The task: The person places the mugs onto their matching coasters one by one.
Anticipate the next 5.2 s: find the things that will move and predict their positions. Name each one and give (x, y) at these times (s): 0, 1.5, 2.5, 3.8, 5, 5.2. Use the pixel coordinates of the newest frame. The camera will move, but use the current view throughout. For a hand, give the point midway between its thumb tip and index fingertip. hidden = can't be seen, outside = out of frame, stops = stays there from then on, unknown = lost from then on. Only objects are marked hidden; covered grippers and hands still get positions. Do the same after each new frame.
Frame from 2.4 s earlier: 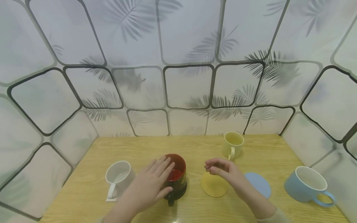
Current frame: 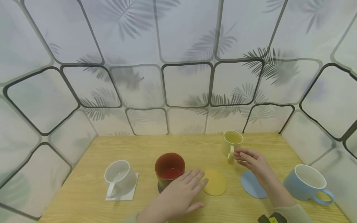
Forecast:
left hand: (206, 191) (211, 184) unknown
right hand: (236, 153) (236, 151) (232, 151) (227, 153) (227, 157) (227, 157)

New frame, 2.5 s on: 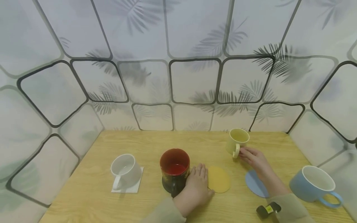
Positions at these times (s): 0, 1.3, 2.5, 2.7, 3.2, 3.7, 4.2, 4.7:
small yellow mug: (238, 142) (238, 142) (237, 145) (237, 144) (235, 145) (233, 149) (230, 154) (227, 157)
right hand: (238, 150) (233, 151) (233, 156) (232, 155) (231, 157) (230, 163) (227, 168) (226, 173)

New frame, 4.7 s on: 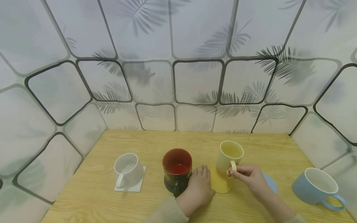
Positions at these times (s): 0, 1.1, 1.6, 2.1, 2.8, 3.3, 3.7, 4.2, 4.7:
small yellow mug: (229, 157) (224, 166) (223, 167) stops
right hand: (228, 173) (224, 182) (222, 183) (220, 186) (220, 188) (220, 188) (224, 186) (227, 186) (231, 183)

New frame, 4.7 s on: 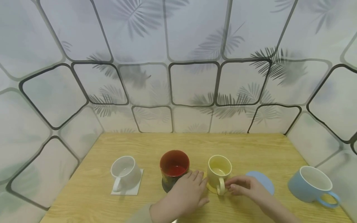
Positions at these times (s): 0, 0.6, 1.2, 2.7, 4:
left hand: (208, 189) (212, 185) (220, 181) (246, 192) (255, 198)
right hand: (228, 184) (236, 177) (243, 173) (278, 168) (319, 173)

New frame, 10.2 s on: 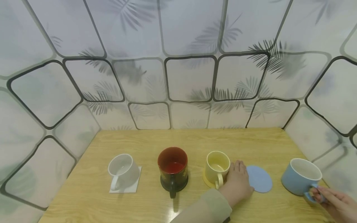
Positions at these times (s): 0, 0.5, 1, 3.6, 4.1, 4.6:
light blue mug: hidden (300, 177) (300, 176) hidden hidden (262, 169)

